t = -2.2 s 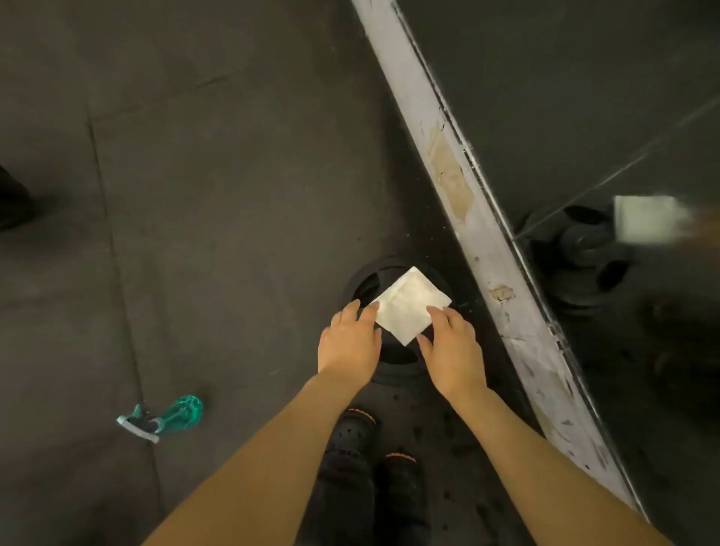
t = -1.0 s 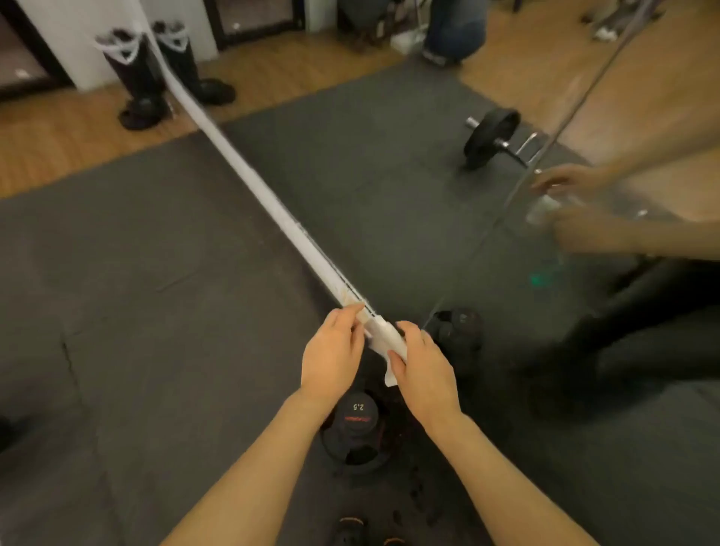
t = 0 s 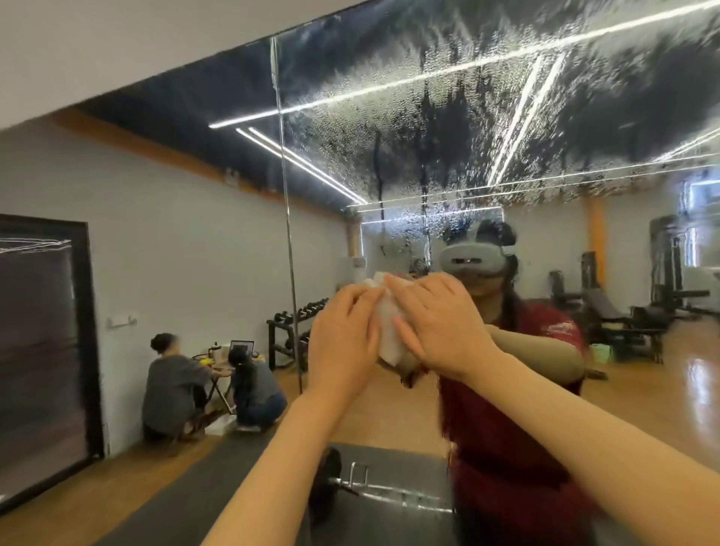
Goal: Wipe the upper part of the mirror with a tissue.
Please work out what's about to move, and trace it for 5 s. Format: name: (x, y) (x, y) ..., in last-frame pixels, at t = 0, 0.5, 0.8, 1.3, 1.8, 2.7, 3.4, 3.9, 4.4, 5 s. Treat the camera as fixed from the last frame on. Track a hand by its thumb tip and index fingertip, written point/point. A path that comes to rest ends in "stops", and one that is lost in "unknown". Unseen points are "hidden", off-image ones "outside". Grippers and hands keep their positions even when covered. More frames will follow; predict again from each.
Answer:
folded white tissue: (388, 319) (397, 307) (375, 277) (351, 193) (326, 125) (313, 81) (305, 112) (325, 56) (348, 84) (356, 141)
left hand: (377, 311)/(377, 288) (409, 321)/(407, 281) (390, 278)/(378, 247) (373, 195)/(362, 155) (349, 123)/(342, 86) (338, 79)/(331, 37) (324, 114)/(315, 72) (348, 47)/(342, 14) (370, 83)/(370, 46) (376, 149)/(382, 112)
right hand: (393, 312)/(392, 276) (430, 321)/(421, 280) (437, 271)/(440, 233) (406, 202)/(419, 167) (401, 188)/(416, 148) (404, 160)/(420, 119) (405, 159)/(420, 118) (406, 159)/(421, 119) (406, 158)/(422, 118) (414, 153)/(422, 115)

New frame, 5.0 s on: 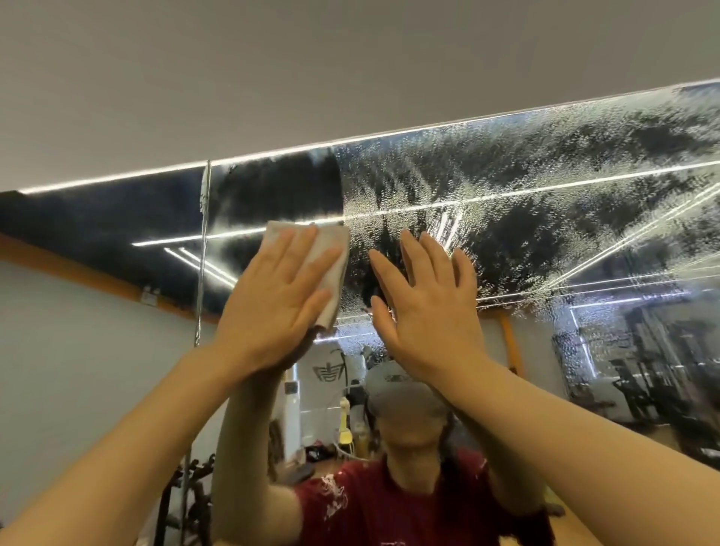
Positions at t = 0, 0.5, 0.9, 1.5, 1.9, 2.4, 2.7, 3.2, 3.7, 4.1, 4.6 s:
folded white tissue: (302, 275) (335, 221) (266, 190) (250, 182) (398, 170) (395, 339) (352, 201) (400, 330) (407, 203) (417, 233) (434, 236)
left hand: (328, 286)/(334, 244) (359, 226)/(362, 194) (289, 184)/(271, 152) (275, 177)/(252, 141) (424, 166)/(415, 121) (423, 357)/(424, 295) (372, 205)/(359, 160) (423, 349)/(430, 290) (429, 210)/(431, 163) (441, 239)/(442, 189) (461, 249)/(461, 199)
right hand: (376, 292)/(381, 250) (428, 259)/(431, 226) (461, 257)/(464, 219) (462, 260)/(463, 220) (460, 259)/(462, 220) (524, 234)/(522, 198) stops

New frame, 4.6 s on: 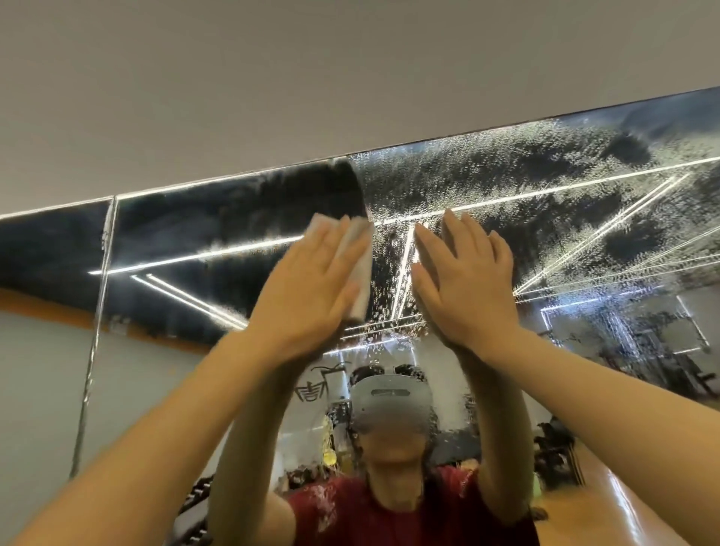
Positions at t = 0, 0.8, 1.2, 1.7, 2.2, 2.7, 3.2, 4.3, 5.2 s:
folded white tissue: (334, 266) (376, 274) (338, 205) (359, 185) (476, 196) (487, 243) (481, 247) (470, 326) (519, 245)
left hand: (358, 277)/(361, 229) (400, 284)/(403, 233) (359, 203)/(338, 166) (379, 181)/(366, 138) (503, 197)/(503, 149) (517, 247)/(504, 196) (508, 249)/(489, 200) (505, 338)/(470, 285) (553, 247)/(524, 203)
right hand: (418, 261)/(424, 226) (474, 235)/(471, 213) (505, 245)/(502, 211) (503, 251)/(502, 215) (590, 215)/(585, 190) (596, 225)/(592, 192) (591, 224)/(589, 192) (592, 222)/(592, 192) (619, 209)/(612, 198)

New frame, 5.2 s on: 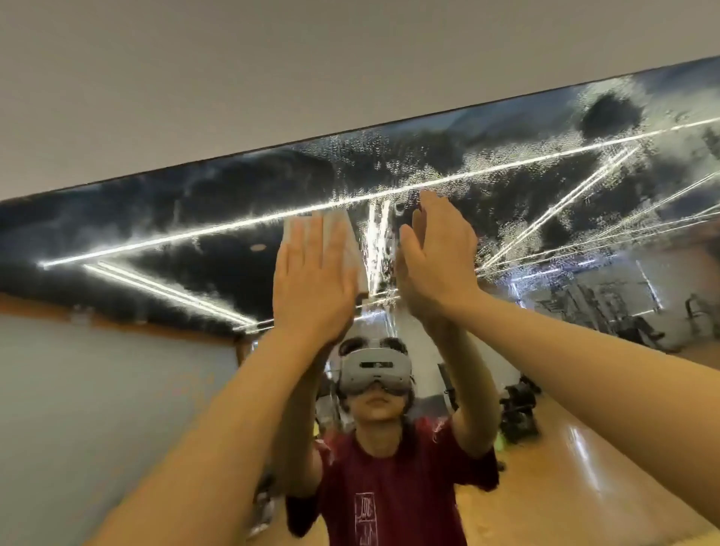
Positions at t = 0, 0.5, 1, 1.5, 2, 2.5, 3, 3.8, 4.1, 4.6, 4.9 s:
folded white tissue: (322, 256) (387, 329) (359, 202) (367, 174) (361, 176) (349, 177) (401, 291) (335, 185) (409, 218) (438, 151) (407, 137)
left hand: (347, 259)/(332, 215) (416, 341)/(406, 288) (378, 204)/(369, 161) (382, 173)/(386, 135) (384, 182)/(381, 145) (372, 172)/(368, 136) (424, 308)/(422, 259) (358, 184)/(334, 145) (435, 223)/(423, 178) (464, 150)/(457, 107) (429, 134)/(417, 95)
right hand: (407, 221)/(415, 207) (467, 237)/(464, 209) (467, 239)/(463, 206) (466, 239)/(464, 207) (467, 238)/(464, 207) (468, 239)/(465, 207) (468, 238)/(467, 205) (468, 238)/(467, 204) (485, 222)/(480, 194) (535, 203)/(532, 175) (539, 203)/(533, 176)

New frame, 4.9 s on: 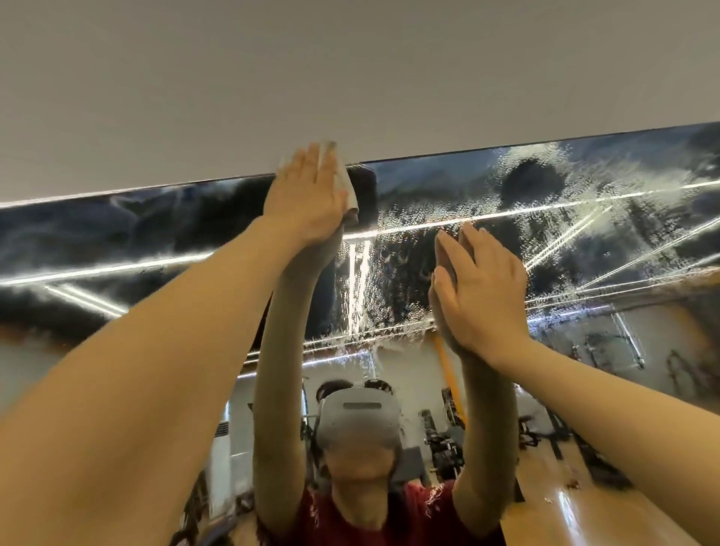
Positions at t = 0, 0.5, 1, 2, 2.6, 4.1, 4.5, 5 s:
folded white tissue: (318, 184) (328, 331) (354, 432) (380, 198) (400, 233) (415, 260) (418, 304) (359, 349)
left hand: (339, 183)/(330, 142) (354, 348)/(354, 288) (384, 470)/(390, 394) (399, 196)/(388, 151) (425, 244)/(427, 200) (446, 258)/(422, 227) (446, 304)/(413, 269) (386, 342)/(344, 312)
right hand: (444, 265)/(446, 234) (444, 265)/(447, 234) (443, 265)/(445, 233) (444, 265)/(445, 232) (467, 255)/(469, 242) (588, 238)/(581, 211) stops

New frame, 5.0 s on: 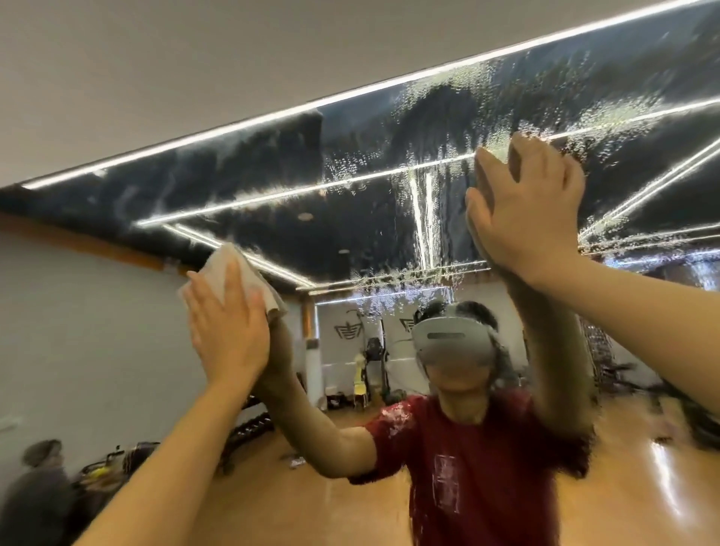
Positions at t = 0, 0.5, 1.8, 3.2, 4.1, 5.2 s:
folded white tissue: (233, 293) (279, 255) (306, 163) (367, 120) (371, 191) (383, 147)
left hand: (252, 289)/(229, 262) (298, 257)/(276, 219) (327, 162)/(304, 125) (383, 117)/(375, 69) (396, 199)/(386, 147) (408, 151)/(383, 104)
right hand: (477, 186)/(488, 148) (476, 186)/(488, 148) (476, 189)/(486, 152) (477, 191)/(485, 155) (484, 184)/(487, 151) (591, 176)/(599, 143)

